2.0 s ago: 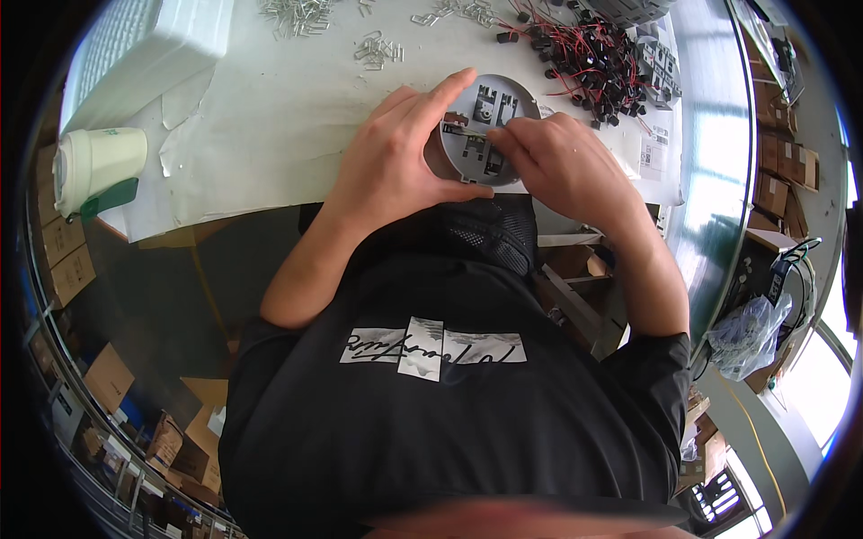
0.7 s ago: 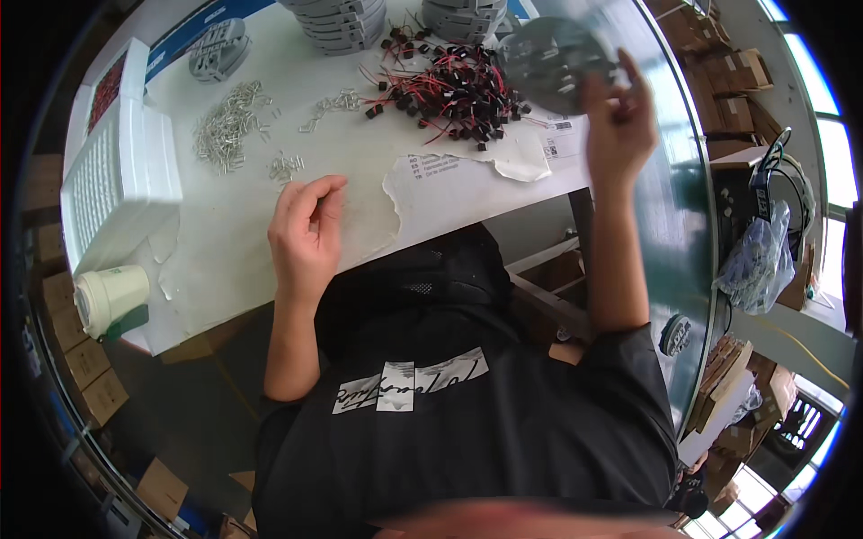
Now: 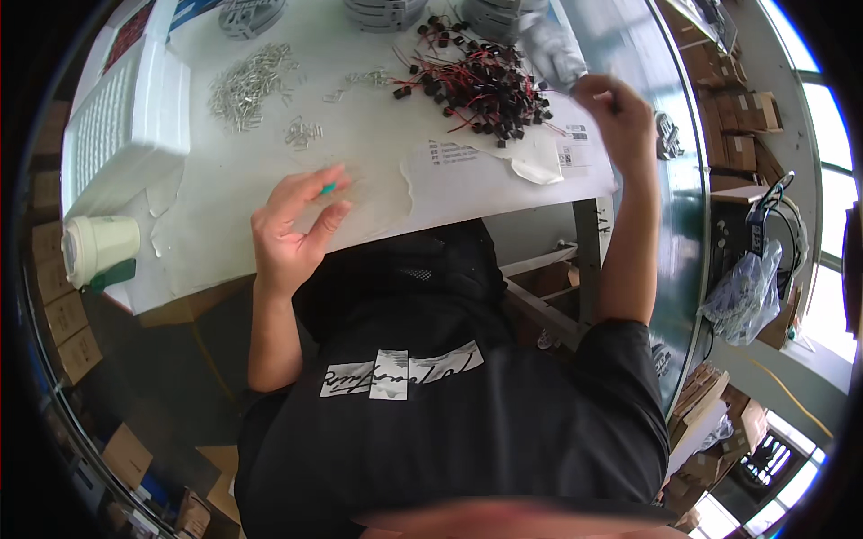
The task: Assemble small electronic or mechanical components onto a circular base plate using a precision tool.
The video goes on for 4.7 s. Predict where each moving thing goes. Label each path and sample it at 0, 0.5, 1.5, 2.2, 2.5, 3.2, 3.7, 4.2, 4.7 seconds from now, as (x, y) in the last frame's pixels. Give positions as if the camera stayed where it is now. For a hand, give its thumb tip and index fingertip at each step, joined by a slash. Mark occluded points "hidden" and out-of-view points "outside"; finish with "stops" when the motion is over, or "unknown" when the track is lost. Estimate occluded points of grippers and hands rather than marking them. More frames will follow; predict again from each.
round gray plastic base plate: (550, 51) (379, 178) (361, 193) (386, 173) (379, 176) (384, 184) (381, 182) (380, 182) (369, 173)
slim metal hand tool: (597, 111) (383, 86) (479, 125) (415, 181) (419, 185) (322, 122) (352, 93) (340, 107) (397, 84)
small green terminal block: (328, 189) (360, 141) hidden hidden (355, 139) (364, 148) (366, 148) (350, 144) hidden
black buzzer with red wires: hidden hidden (382, 153) (395, 179) stops
left hand: (354, 207)/(341, 169) (397, 218)/(376, 141) (383, 166)/(379, 155) (384, 194)/(371, 164) (396, 216)/(370, 136) (408, 220)/(377, 152) (406, 218)/(377, 152) (393, 218)/(364, 147) (392, 212)/(351, 142)
right hand: (564, 101)/(564, 85) (409, 90)/(398, 76) (402, 169)/(402, 140) (429, 183)/(420, 172) (435, 207)/(412, 189) (334, 128)/(334, 122) (357, 110)/(358, 103) (353, 122)/(348, 109) (392, 123)/(400, 116)

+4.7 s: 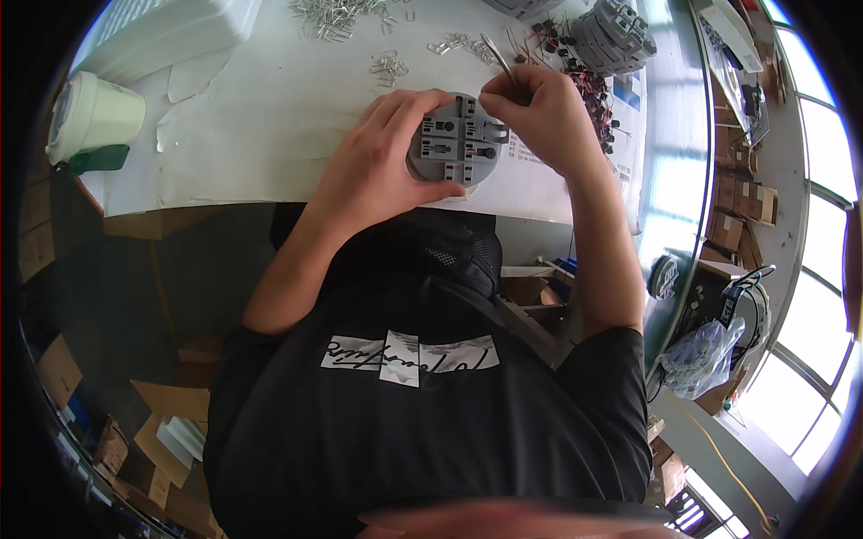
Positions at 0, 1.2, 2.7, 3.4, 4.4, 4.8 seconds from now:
slim metal hand tool: (504, 66) (507, 76) (560, 133) (529, 112) (506, 77) (554, 147)
small green terminal block: hidden hidden (412, 97) (427, 105) (433, 103) (461, 112)
left hand: (453, 186)/(449, 101) (452, 184)/(455, 103) (428, 113)/(430, 83) (428, 115)/(438, 90) (436, 114)/(446, 89) (461, 121)/(468, 96)
right hand: (485, 101)/(490, 97) (480, 110)/(484, 114) (513, 125)/(506, 116) (484, 129)/(481, 105) (476, 109)/(482, 114) (547, 113)/(519, 117)

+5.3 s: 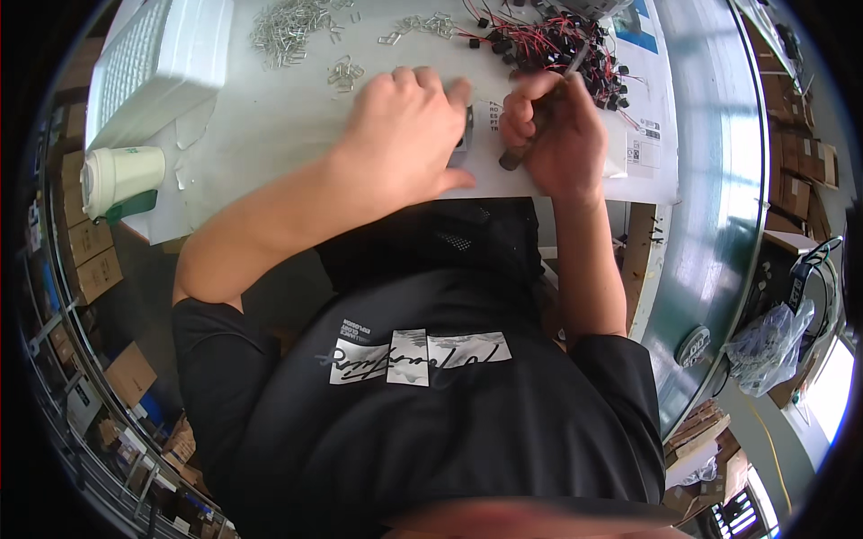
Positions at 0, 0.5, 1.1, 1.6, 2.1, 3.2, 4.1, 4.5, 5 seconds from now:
round gray plastic base plate: (448, 128) (431, 134) (449, 129) (450, 131) (448, 127) (729, 106) (726, 193) stops
round gray plastic base plate: hidden hidden hidden hidden hidden outside (471, 42) (405, 126) (410, 123)
slim metal hand tool: (547, 105) (474, 113) (453, 139) (446, 139) (434, 131) hidden hidden (426, 18) outside
small green terminal block: (447, 118) (469, 144) hidden hidden hidden hidden hidden hidden hidden
small green terminal block: hidden hidden hidden hidden hidden (375, 116) (334, 86) (357, 87) hidden
left hand: (454, 152)/(456, 76) (441, 184)/(388, 69) (440, 184)/(416, 80) (444, 184)/(417, 79) (446, 185)/(413, 78) (371, 119)/(378, 107) (399, 143)/(376, 88) (417, 170)/(393, 83) (427, 174)/(398, 89)
right hand: (583, 75)/(530, 80) (489, 118)/(506, 143) (466, 143)/(496, 160) (461, 143)/(487, 159) (452, 141)/(484, 152) (754, 123)/(762, 124) (551, 68)/(542, 51) (423, 46)/(425, 31) (423, 24)/(434, 24)

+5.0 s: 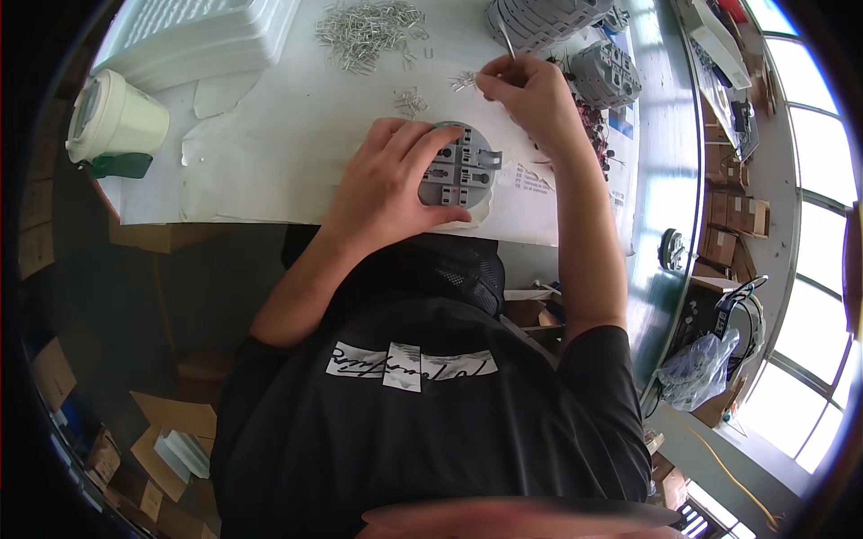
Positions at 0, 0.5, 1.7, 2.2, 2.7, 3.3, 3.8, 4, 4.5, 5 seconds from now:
round gray plastic base plate: (453, 166) (453, 164) (451, 165) (451, 165) (451, 165) (462, 174) (470, 177) stops
slim metal hand tool: (510, 47) (490, 90) (544, 136) (548, 160) (546, 159) (506, 92) (602, 148) (589, 164) (590, 200) (499, 178)
small green terminal block: hidden hidden (426, 130) (477, 132) (484, 136) stops
black buzzer with red wires: hidden hidden hidden hidden hidden (512, 111) (560, 145) (541, 165) (531, 179) (488, 182)
left hand: (451, 213)/(459, 134) (456, 205)/(450, 125) (443, 159)/(436, 106) (457, 139)/(456, 121) (465, 141)/(466, 123) (470, 175)/(477, 130) (519, 174)/(525, 118) (526, 180)/(527, 150) (515, 184)/(513, 178) (454, 174)/(447, 169)
right hand: (480, 81)/(484, 83) (476, 123)/(484, 125) (515, 130)/(503, 134) (531, 150)/(519, 155) (527, 148)/(516, 154) (518, 113)/(517, 104) (555, 150)/(554, 129) (537, 177)/(542, 149) (516, 185)/(533, 165) (499, 188)/(497, 171)

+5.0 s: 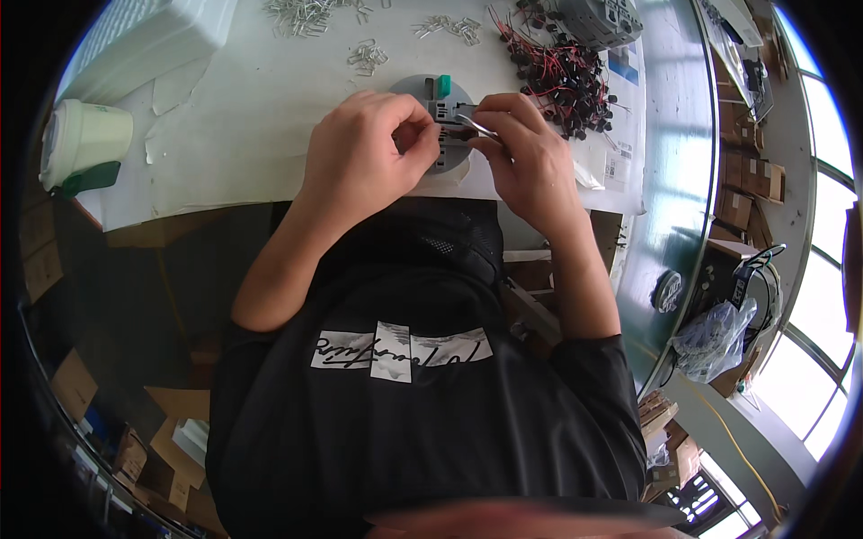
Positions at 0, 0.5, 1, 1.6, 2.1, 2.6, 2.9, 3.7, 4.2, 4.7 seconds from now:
round gray plastic base plate: (434, 123) (434, 123) (446, 132) (459, 122) (454, 122) (451, 121) (451, 122) (448, 122) (543, 117) (703, 157)
slim metal hand tool: (480, 129) (463, 152) (503, 129) (482, 124) (449, 130) (445, 129) (433, 127) (446, 121) hidden hidden
small green terminal block: (444, 86) (444, 86) (464, 110) (487, 138) hidden hidden hidden hidden hidden hidden
left hand: (426, 129)/(419, 124) (425, 134)/(412, 128) (422, 153)/(459, 73) (434, 178)/(427, 83) (438, 175)/(423, 81) (438, 177)/(424, 83) (438, 179)/(426, 86) (428, 175)/(419, 86) (383, 115)/(401, 94) (377, 108)/(388, 89)
right hand: (482, 140)/(477, 122) (471, 153)/(463, 132) (491, 147)/(496, 128) (497, 134)/(507, 149) (458, 133)/(492, 157) (457, 134)/(489, 157) (450, 133)/(485, 152) (456, 143)/(479, 142) (551, 129)/(588, 108) (703, 145)/(703, 150)

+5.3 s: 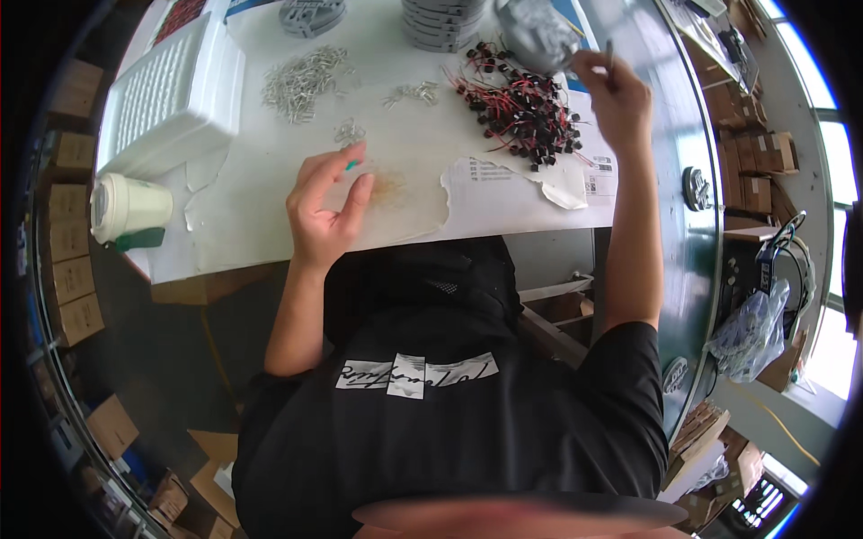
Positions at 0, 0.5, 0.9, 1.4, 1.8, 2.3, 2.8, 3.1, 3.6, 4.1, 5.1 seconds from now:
round gray plastic base plate: (537, 32) (411, 189) (410, 190) (408, 182) (409, 182) (408, 184) (412, 182) (417, 185) (413, 185) (409, 173) (409, 173)
slim metal hand tool: (610, 65) (399, 86) (422, 53) (437, 63) (429, 97) (450, 137) (437, 197) (428, 199) (544, 170) (574, 205) (512, 206)
small green terminal block: (352, 164) (386, 155) (384, 159) (382, 153) (374, 152) (375, 154) (400, 151) (415, 149) stops
black buzzer with red wires: hidden hidden hidden hidden hidden hidden hidden hidden hidden (512, 196) (455, 210)
left hand: (376, 183)/(365, 148) (415, 225)/(408, 155) (417, 227)/(407, 159) (418, 220)/(403, 154) (417, 222)/(397, 152) (418, 224)/(398, 153) (390, 180)/(377, 139) (412, 159)/(415, 139) (436, 216)/(427, 137) (485, 210)/(483, 166) (439, 215)/(445, 217)
right hand: (571, 73)/(569, 61) (405, 101)/(403, 95) (415, 89)/(419, 83) (434, 91)/(437, 77) (428, 140)/(438, 112) (439, 156)/(438, 139) (443, 183)/(434, 159) (438, 184)/(435, 161) (536, 172)/(543, 163) (513, 198)/(514, 183) (453, 218)/(453, 196)

